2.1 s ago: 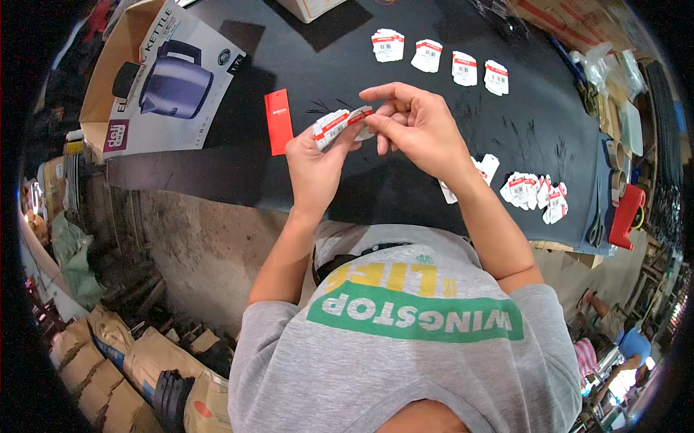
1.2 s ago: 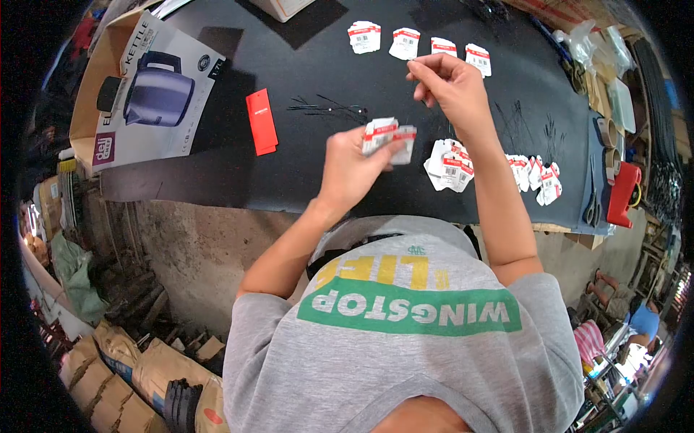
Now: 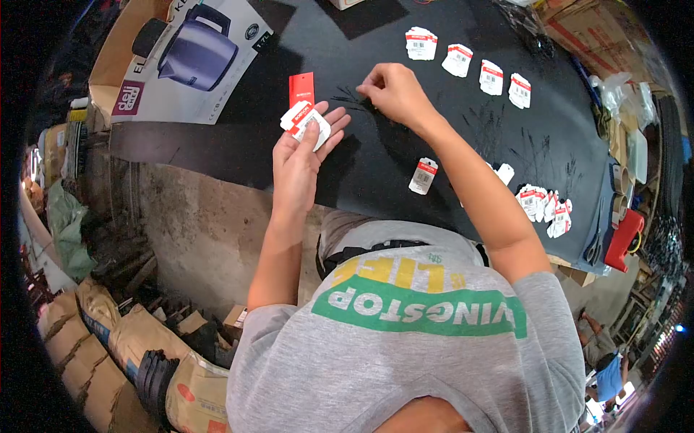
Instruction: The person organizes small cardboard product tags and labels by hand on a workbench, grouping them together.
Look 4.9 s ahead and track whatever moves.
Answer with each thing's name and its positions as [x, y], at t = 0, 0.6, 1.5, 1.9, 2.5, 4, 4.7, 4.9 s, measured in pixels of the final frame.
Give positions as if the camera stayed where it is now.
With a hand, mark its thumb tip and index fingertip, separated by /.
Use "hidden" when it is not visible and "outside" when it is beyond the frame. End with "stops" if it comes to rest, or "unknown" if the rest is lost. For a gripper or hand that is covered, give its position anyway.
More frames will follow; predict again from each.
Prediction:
stack of red-and-white barcode tags: [305, 123] [337, 108] [408, 140] [377, 176] [313, 145] [353, 98] [377, 175] [332, 179]
left hand: [314, 120]/[327, 106] [360, 111]/[359, 100] [421, 149]/[417, 142] [397, 192]/[394, 182] [324, 143]/[334, 136] [370, 99]/[374, 81] [397, 183]/[397, 172] [354, 183]/[354, 171]
right hand: [363, 87]/[371, 86] [376, 103]/[369, 79] [446, 93]/[441, 100] [431, 87]/[434, 89] [340, 82]/[349, 78] [401, 82]/[385, 74] [427, 89]/[425, 95] [420, 82]/[430, 72]

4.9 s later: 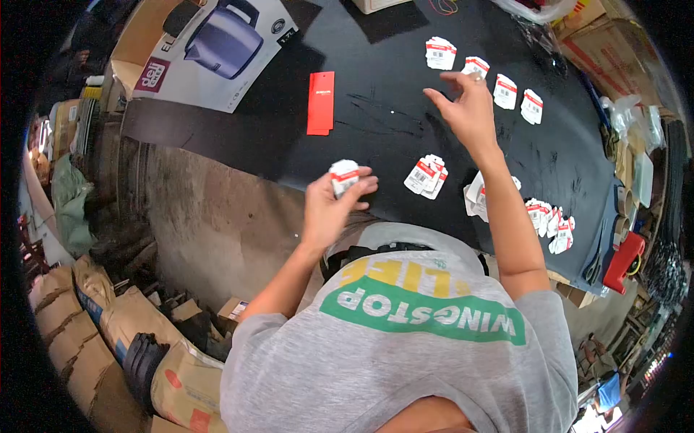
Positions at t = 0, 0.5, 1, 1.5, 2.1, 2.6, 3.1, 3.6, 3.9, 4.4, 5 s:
stack of red-and-white barcode tags: [345, 176] [295, 139] [322, 114] [381, 110] [372, 173] [310, 138] [324, 121] [360, 105] [396, 110] [363, 164] [309, 135]
left hand: [366, 182]/[366, 171] [302, 134]/[317, 121] [343, 112]/[339, 101] [383, 102]/[391, 90] [392, 181]/[391, 172] [315, 135]/[329, 123] [341, 118]/[338, 107] [363, 105]/[365, 89] [398, 114]/[408, 99] [382, 172]/[381, 162] [329, 133]/[333, 126]
right hand: [437, 90]/[447, 81] [346, 119]/[349, 116] [358, 105]/[354, 94] [414, 84]/[403, 86] [438, 80]/[449, 74] [352, 103]/[360, 102] [359, 112]/[358, 102] [387, 93]/[377, 83] [428, 77]/[424, 83] [424, 83]/[433, 73] [356, 93]/[362, 90]

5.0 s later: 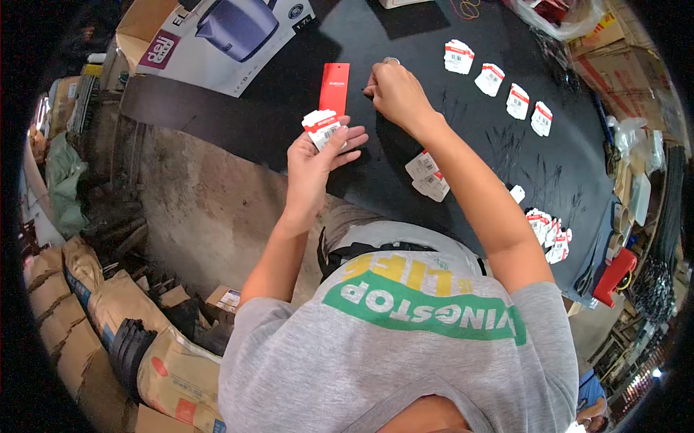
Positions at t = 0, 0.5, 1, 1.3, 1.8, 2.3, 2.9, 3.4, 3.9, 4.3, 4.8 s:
stack of red-and-white barcode tags: [322, 128] [336, 100] [395, 98] [432, 120] [420, 179] [346, 125] [340, 110] [355, 96] [418, 107] [419, 177] [353, 140]
left hand: [344, 127]/[347, 120] [346, 98]/[356, 88] [402, 98]/[406, 89] [412, 110]/[443, 97] [430, 189]/[430, 184] [351, 120]/[369, 114] [362, 108]/[360, 99] [364, 94]/[363, 83] [412, 99]/[426, 88] [431, 188]/[432, 182] [360, 136]/[377, 132]
right hand: [371, 88]/[377, 86] [377, 66]/[377, 58] [430, 92]/[422, 80] [471, 100]/[453, 95] [462, 93]/[460, 98] [372, 87]/[378, 82] [375, 92]/[369, 85] [392, 91]/[380, 76] [446, 90]/[432, 87] [467, 92]/[463, 97] [386, 112]/[391, 106]

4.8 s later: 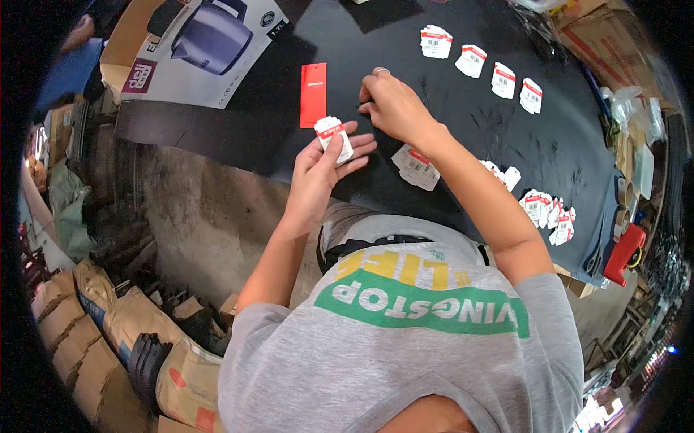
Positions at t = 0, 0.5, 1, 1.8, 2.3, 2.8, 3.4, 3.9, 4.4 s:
stack of red-and-white barcode tags: [333, 137] [317, 118] [353, 100] [361, 162] [417, 65] [568, 42] [558, 35] [520, 63] [499, 70]
left hand: [338, 133]/[357, 127] [331, 116]/[333, 106] [342, 93]/[355, 74] [378, 162]/[382, 164] [436, 65]/[444, 69] [577, 50]/[576, 57] [568, 38]/[568, 43] [528, 60]/[532, 72] [512, 76]/[510, 76]
right hand: [366, 106]/[370, 100] [343, 99]/[338, 89] [370, 75]/[364, 73] [440, 74]/[440, 69] [552, 64]/[567, 65] [570, 74]/[568, 68] [603, 136]/[601, 131] [588, 101]/[590, 98] [604, 76]/[604, 71]

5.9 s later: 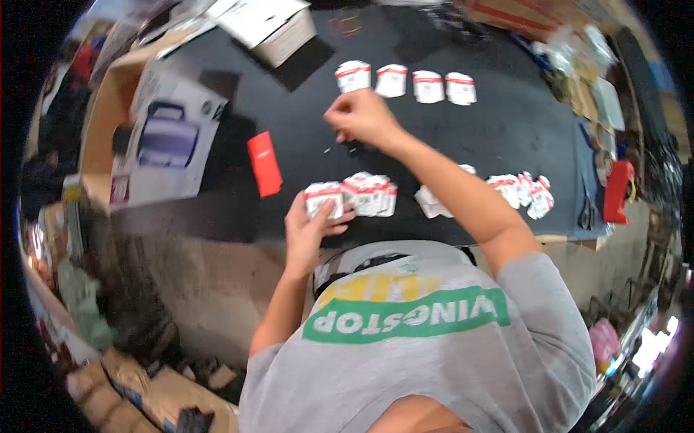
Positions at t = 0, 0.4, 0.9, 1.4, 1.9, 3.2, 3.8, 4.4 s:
stack of red-and-white barcode tags: [324, 200] [296, 197] [304, 167] [310, 158] [316, 156] [337, 154] [342, 182] [351, 196]
left hand: [332, 200]/[330, 194] [294, 192]/[302, 195] [301, 158]/[312, 163] [307, 150]/[319, 152] [311, 148]/[325, 151] [336, 157]/[334, 150] [341, 184]/[335, 177] [346, 200]/[333, 209]
right hand: [328, 116]/[330, 121] [468, 50]/[467, 44] [505, 63]/[514, 67] [508, 61]/[513, 66] [506, 61]/[513, 64] [349, 143]/[341, 139] [349, 127]/[350, 127] [366, 112]/[371, 105]

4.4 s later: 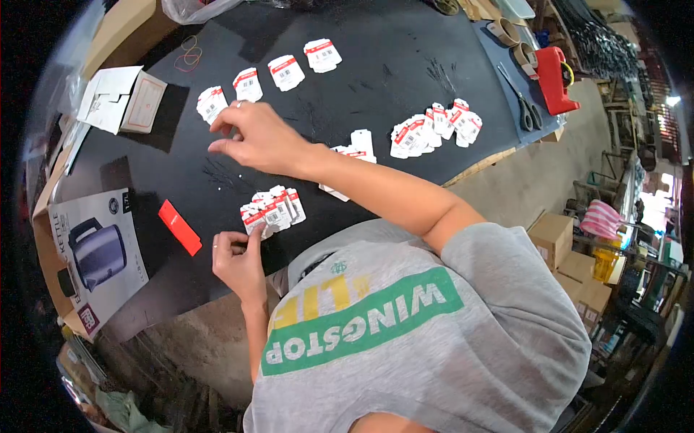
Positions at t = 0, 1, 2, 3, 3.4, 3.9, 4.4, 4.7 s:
stack of red-and-white barcode tags: [322, 55] [317, 55] [263, 136] [279, 152] [265, 144] [257, 121] [282, 84] [289, 73]
left hand: [254, 228]/[245, 243] [196, 179]/[209, 180] [252, 118]/[278, 96] [277, 144]/[300, 132] [266, 136]/[280, 126] [256, 116]/[269, 103] [293, 81]/[295, 75] [303, 73]/[301, 63]
right hand: [216, 144]/[221, 132] [306, 59]/[327, 32] [267, 145]/[262, 71] [307, 111]/[270, 64] [382, 9]/[387, 8] [375, 9]/[379, 9] outside [354, 28]/[347, 20]

